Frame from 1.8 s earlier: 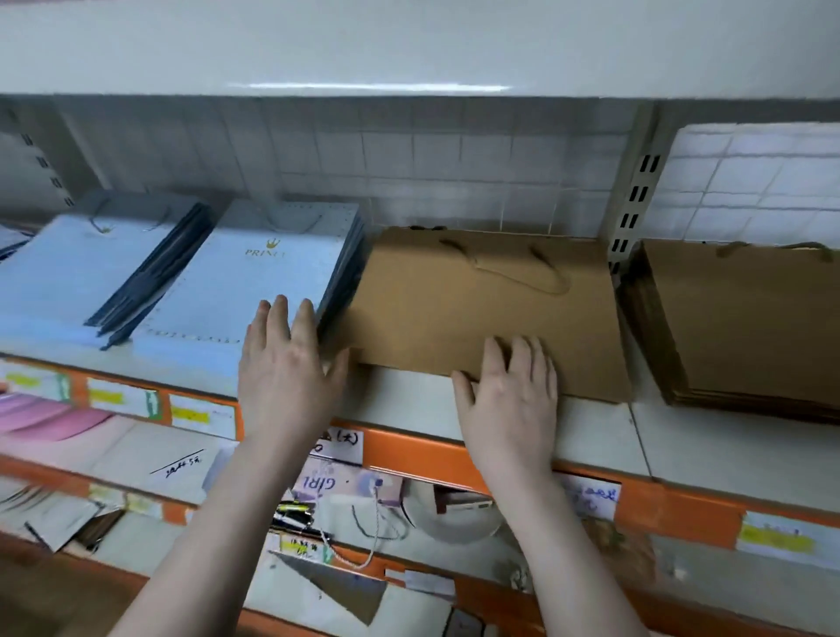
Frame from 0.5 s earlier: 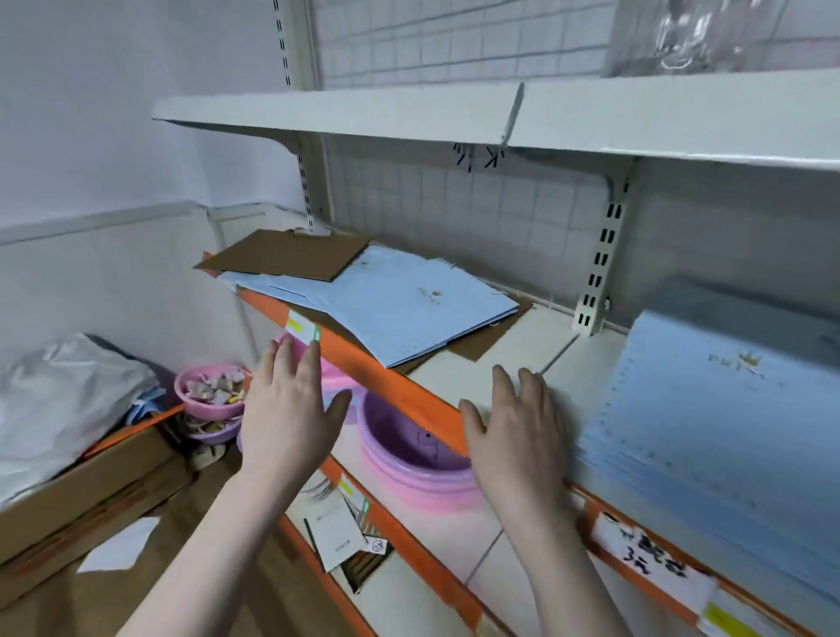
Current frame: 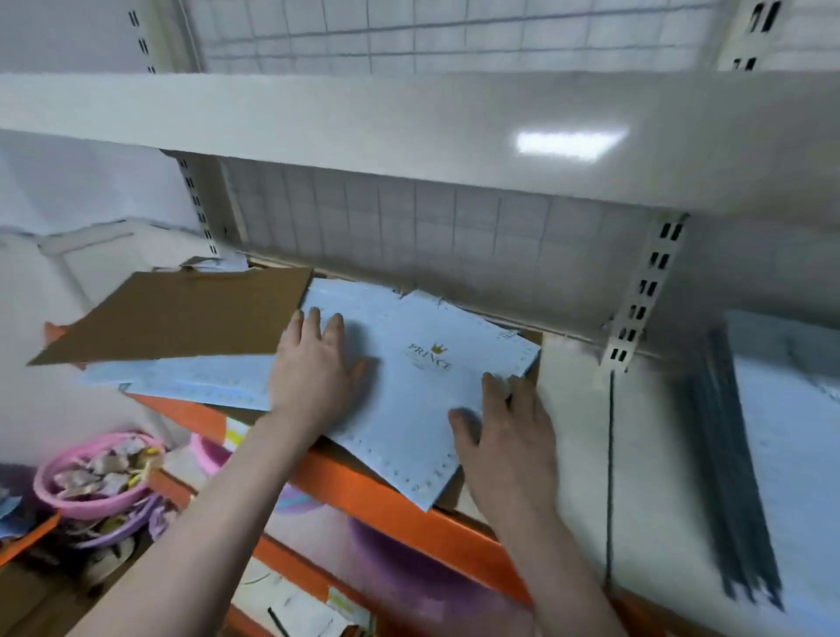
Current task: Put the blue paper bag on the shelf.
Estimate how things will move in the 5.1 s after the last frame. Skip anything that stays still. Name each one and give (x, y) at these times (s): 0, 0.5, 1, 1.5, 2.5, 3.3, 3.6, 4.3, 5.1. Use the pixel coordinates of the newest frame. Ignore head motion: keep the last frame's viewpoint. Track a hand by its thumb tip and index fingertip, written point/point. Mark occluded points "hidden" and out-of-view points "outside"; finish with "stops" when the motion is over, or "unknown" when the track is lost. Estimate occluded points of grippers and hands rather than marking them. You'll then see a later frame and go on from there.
light blue PRINCE paper bag: (423, 391) (420, 397) (415, 377) (545, 453) outside outside outside outside outside
light blue PRINCE paper bag: hidden hidden hidden (381, 353) (381, 353) (381, 353) (381, 353) (381, 353) (410, 375)
left hand: (370, 352)/(333, 311) (426, 359)/(395, 313) (404, 325)/(381, 281) (536, 388)/(499, 338) outside/(771, 406) (824, 407)/(736, 361) (839, 409)/(752, 358) (533, 512)/(474, 454) (345, 357)/(319, 317)
right hand: (473, 408)/(472, 384) (453, 410)/(500, 399) (470, 418)/(522, 402) (677, 510)/(726, 539) outside outside outside outside/(802, 597) (400, 430)/(444, 432)

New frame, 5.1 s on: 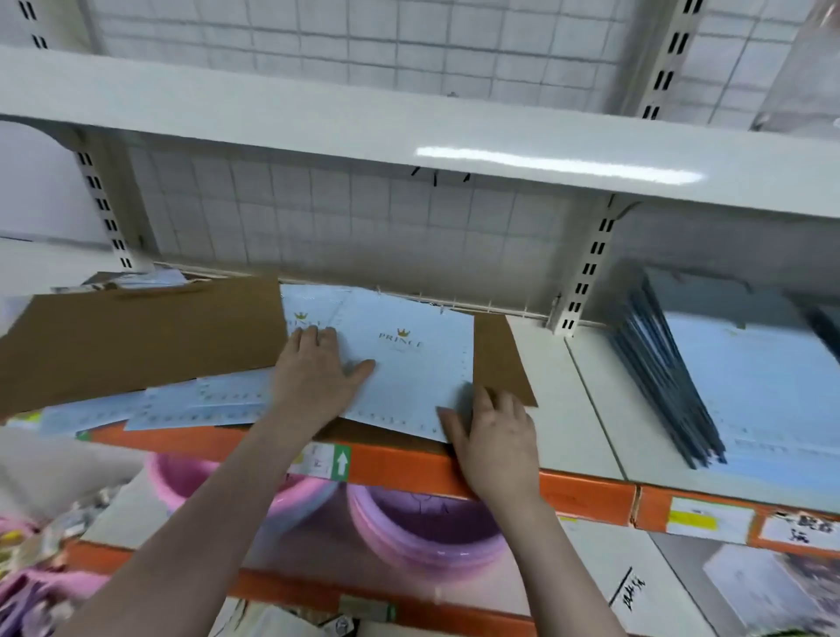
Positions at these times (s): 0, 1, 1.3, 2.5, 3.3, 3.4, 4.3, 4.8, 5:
light blue PRINCE paper bag: (398, 368) (414, 355) (459, 382) outside outside outside outside stops
left hand: (373, 353)/(327, 320) (363, 317)/(355, 292) (436, 346)/(414, 313) outside outside outside outside outside outside
right hand: (443, 408)/(473, 405) (464, 375)/(495, 365) (540, 400)/(569, 399) outside outside outside outside outside outside

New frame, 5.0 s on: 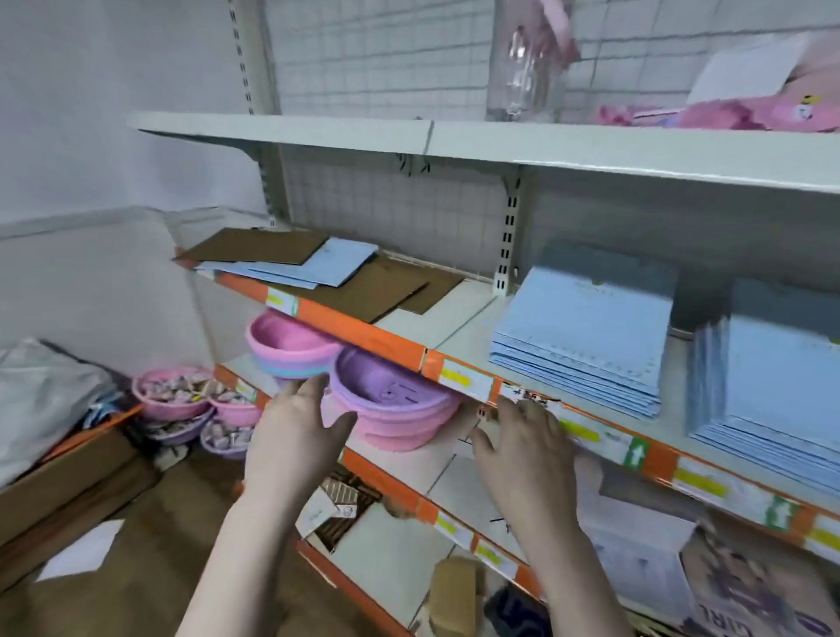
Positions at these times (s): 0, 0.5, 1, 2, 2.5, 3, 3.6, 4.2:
brown paper bag: (256, 246) (256, 246) (256, 246) (241, 245) (248, 251) (341, 337) (579, 408) outside
left hand: (349, 409)/(326, 373) (178, 343)/(165, 316) (204, 260)/(192, 251) (220, 236)/(208, 212) (230, 228)/(229, 208) (327, 303)/(332, 267) (539, 347)/(525, 294) outside
right hand: (478, 432)/(493, 412) (282, 335)/(311, 310) (280, 260)/(303, 252) (275, 248)/(309, 245) (286, 257)/(321, 255) (375, 371)/(424, 389) (680, 480)/(786, 518) outside

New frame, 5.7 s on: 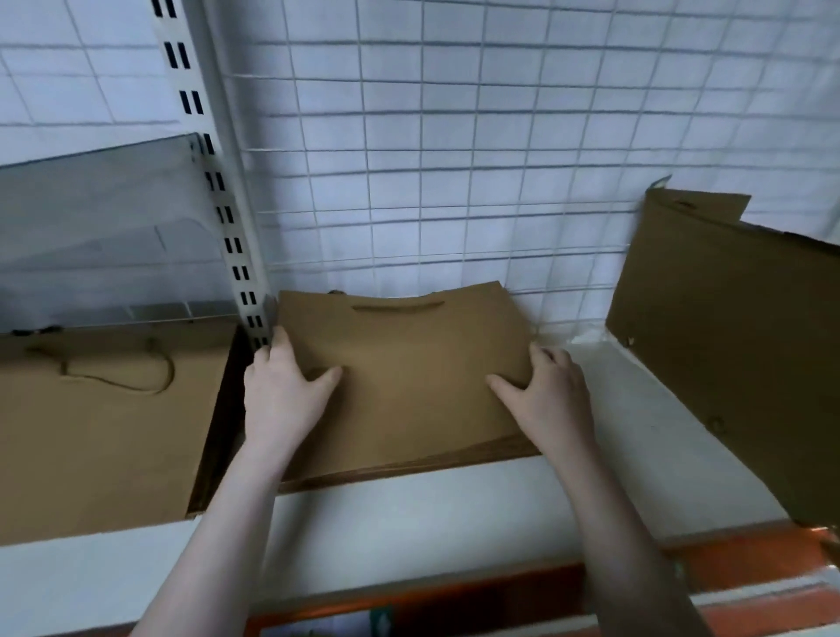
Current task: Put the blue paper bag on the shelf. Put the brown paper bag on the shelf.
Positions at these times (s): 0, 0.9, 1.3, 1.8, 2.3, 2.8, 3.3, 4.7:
left hand: (339, 365)/(278, 326) (339, 360)/(285, 339) (334, 385)/(289, 347) outside unknown
right hand: (491, 371)/(532, 342) (485, 372)/(526, 343) (468, 400)/(496, 368) (179, 562)/(219, 475) unknown

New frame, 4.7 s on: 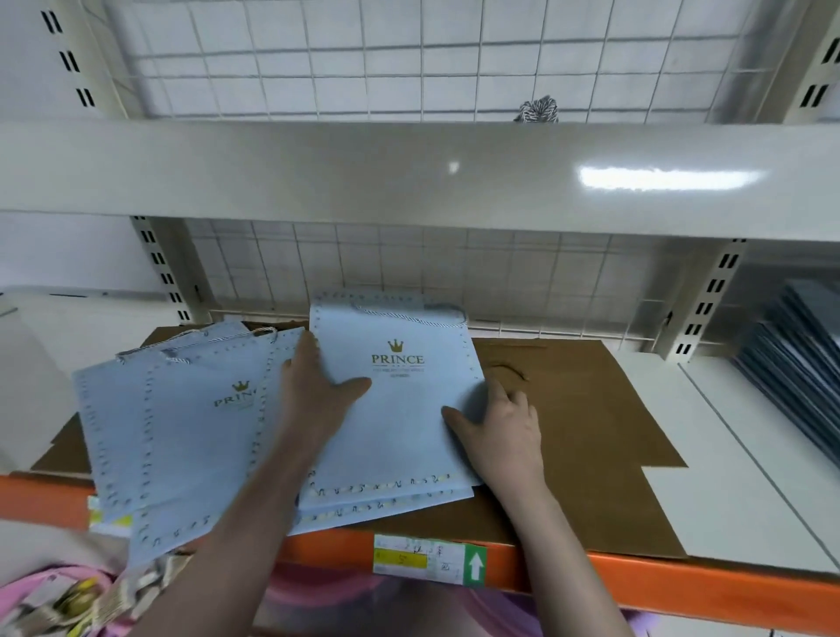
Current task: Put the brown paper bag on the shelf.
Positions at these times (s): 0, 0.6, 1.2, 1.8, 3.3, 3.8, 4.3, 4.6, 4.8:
light blue PRINCE paper bag with rope handle showing: (394, 397) (477, 474) outside outside outside outside stops
left hand: (369, 381)/(329, 336) (446, 441)/(408, 405) outside/(725, 549) outside outside outside outside outside outside
right hand: (447, 403)/(485, 382) (580, 483)/(615, 435) outside outside outside outside outside outside outside

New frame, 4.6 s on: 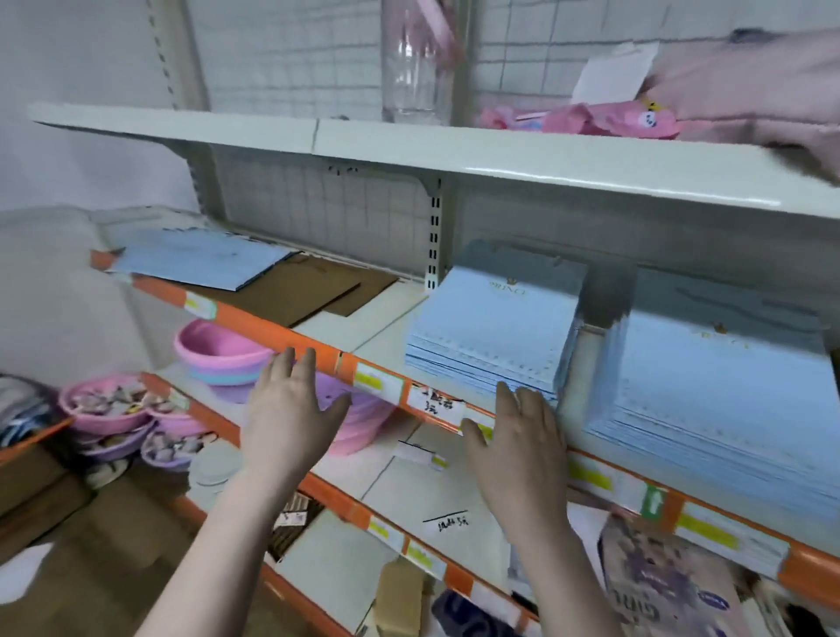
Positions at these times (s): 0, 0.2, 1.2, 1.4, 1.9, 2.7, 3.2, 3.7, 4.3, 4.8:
light blue PRINCE paper bag: (226, 260) (226, 260) (226, 260) (226, 260) (220, 273) (215, 263) (287, 344) (457, 426) (576, 355) (518, 309)
left hand: (345, 390)/(305, 344) (208, 387)/(173, 349) (162, 253)/(146, 234) (195, 245)/(184, 229) (223, 253)/(211, 238) (211, 232)/(220, 218) (294, 300)/(310, 271) (472, 362)/(467, 310) (563, 310)/(536, 288) (504, 278)/(489, 253)
right hand: (465, 419)/(501, 384) (329, 398)/(365, 368) (222, 262)/(249, 255) (230, 259)/(259, 252) (235, 265)/(264, 271) (237, 267)/(260, 278) (307, 368)/(346, 383) (500, 479)/(540, 514) (638, 378)/(670, 403) (567, 339)/(579, 345)

